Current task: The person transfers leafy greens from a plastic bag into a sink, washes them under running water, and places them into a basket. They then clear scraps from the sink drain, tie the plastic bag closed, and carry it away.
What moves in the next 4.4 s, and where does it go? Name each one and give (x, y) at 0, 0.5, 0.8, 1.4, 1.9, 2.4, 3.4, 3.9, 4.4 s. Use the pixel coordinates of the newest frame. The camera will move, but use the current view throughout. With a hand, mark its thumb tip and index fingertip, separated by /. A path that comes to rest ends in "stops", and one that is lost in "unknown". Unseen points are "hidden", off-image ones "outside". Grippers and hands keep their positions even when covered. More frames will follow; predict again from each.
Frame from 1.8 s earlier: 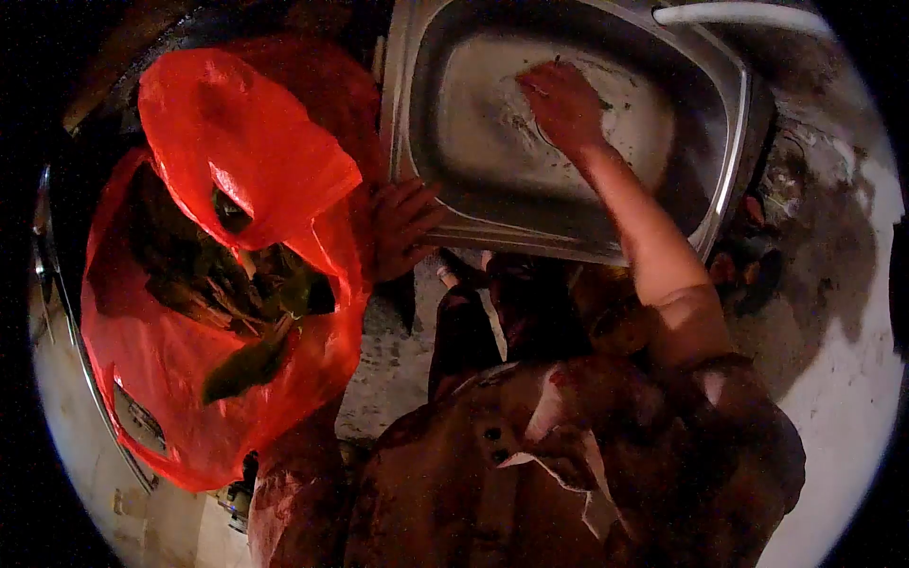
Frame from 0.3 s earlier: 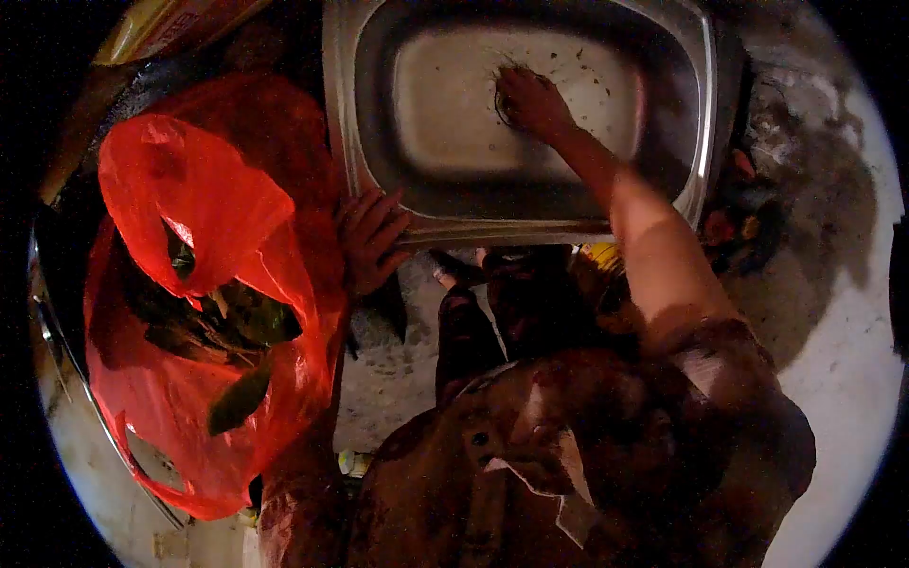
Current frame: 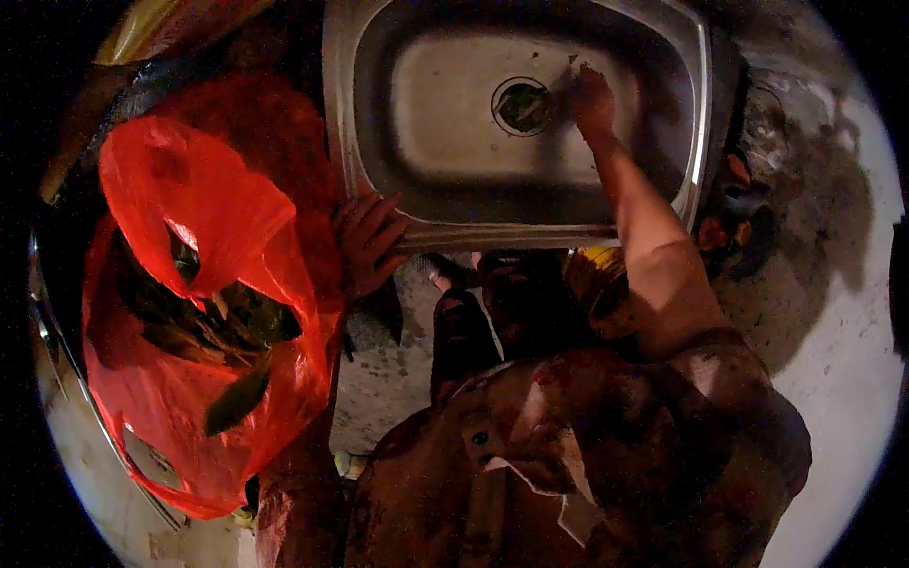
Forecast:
metal sink strainer: (521, 106) (521, 106) (521, 106) (557, 100) (715, 329) (707, 294) (644, 136) (644, 136) (564, 60)
clump of green leaf scraps: (523, 105) (523, 105) (523, 105) (557, 93) (717, 325) hidden hidden hidden hidden
left hand: (402, 257)/(403, 219) (400, 260)/(402, 224) (400, 260)/(403, 223) (402, 248)/(398, 204) (401, 236)/(404, 207) (392, 248)/(393, 217) (397, 253)/(393, 215) (396, 245)/(397, 214) (389, 251)/(395, 215)
right hand: (562, 97)/(571, 69) (544, 96)/(568, 66) (541, 97)/(557, 66) (578, 103)/(580, 97) (706, 336)/(717, 331) (669, 338)/(673, 338) unknown

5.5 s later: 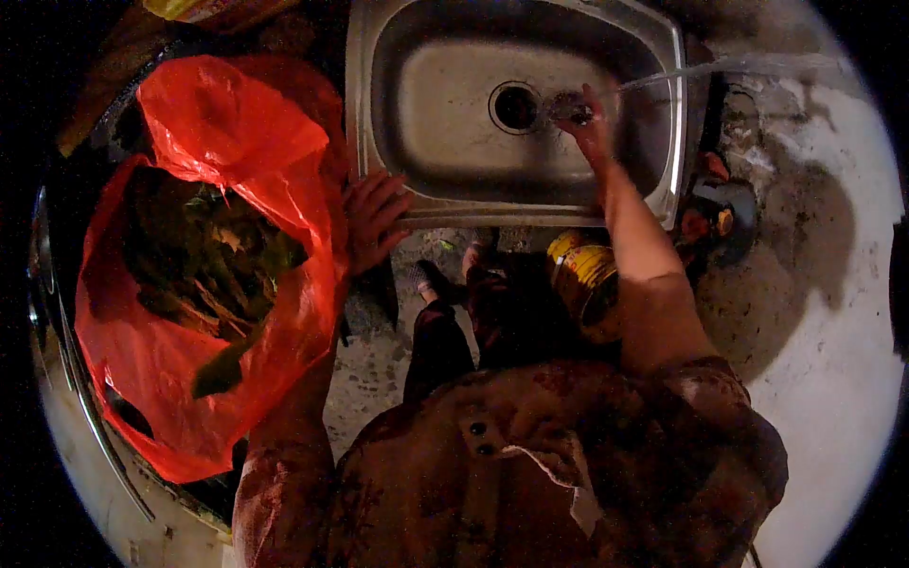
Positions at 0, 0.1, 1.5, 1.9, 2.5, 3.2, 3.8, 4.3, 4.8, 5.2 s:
red plastic bag: (210, 263) (210, 263) (210, 263) (210, 263) (210, 263) (210, 263) (210, 263) (234, 263) (266, 300) (256, 311)
metal sink strainer: (570, 109) (566, 113) (522, 120) (522, 120) (522, 120) (522, 120) (522, 120) (522, 120) (522, 120) hidden
left hand: (400, 235)/(408, 199) (400, 233)/(408, 199) (404, 228)/(408, 194) (410, 203)/(415, 177) (340, 368)/(344, 346) (318, 427)/(298, 412) (265, 504)/(223, 494) (228, 436)/(210, 395) (218, 468)/(205, 391) (243, 460)/(253, 439)
right hand: (551, 120)/(577, 88) (553, 125)/(579, 94) (565, 155)/(567, 138) (643, 341)/(646, 330) (690, 390)/(699, 380) unknown

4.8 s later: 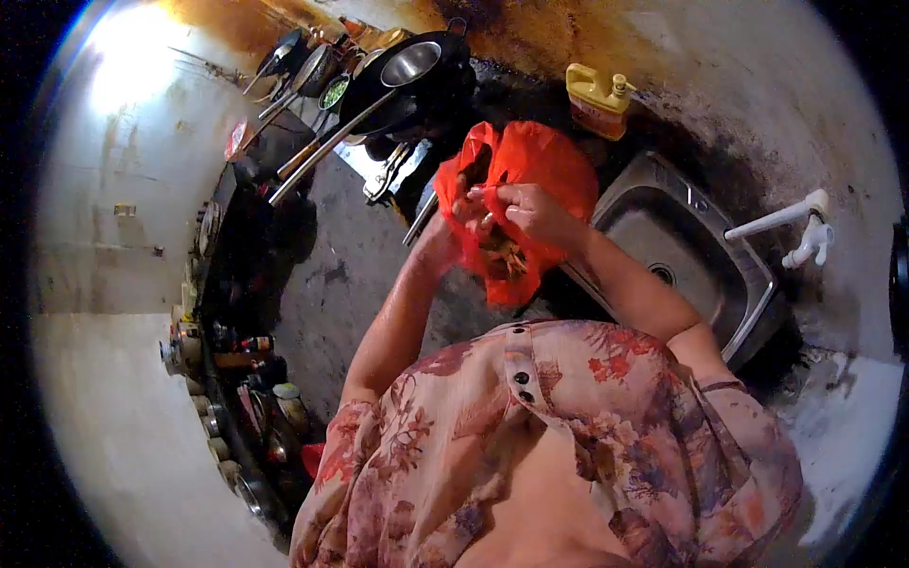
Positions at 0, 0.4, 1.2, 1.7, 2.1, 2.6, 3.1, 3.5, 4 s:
red plastic bag: (517, 206) (513, 202) (509, 204) (472, 216) (440, 188) (339, 211) (307, 372) (317, 497) outside
left hand: (465, 197)/(480, 187) (505, 198)/(498, 207) (457, 233)/(457, 216) (420, 304)/(415, 278) (375, 461)/(375, 461) (402, 446)/(402, 445) (426, 503)/(430, 507) (414, 547)/(417, 552) outside
right hand: (508, 209)/(477, 196) (499, 241)/(482, 231) (522, 202)/(523, 213) (487, 211)/(482, 194) (381, 174)/(381, 168) (293, 232)/(294, 234) (258, 382)/(263, 385) (269, 504)/(277, 508) outside

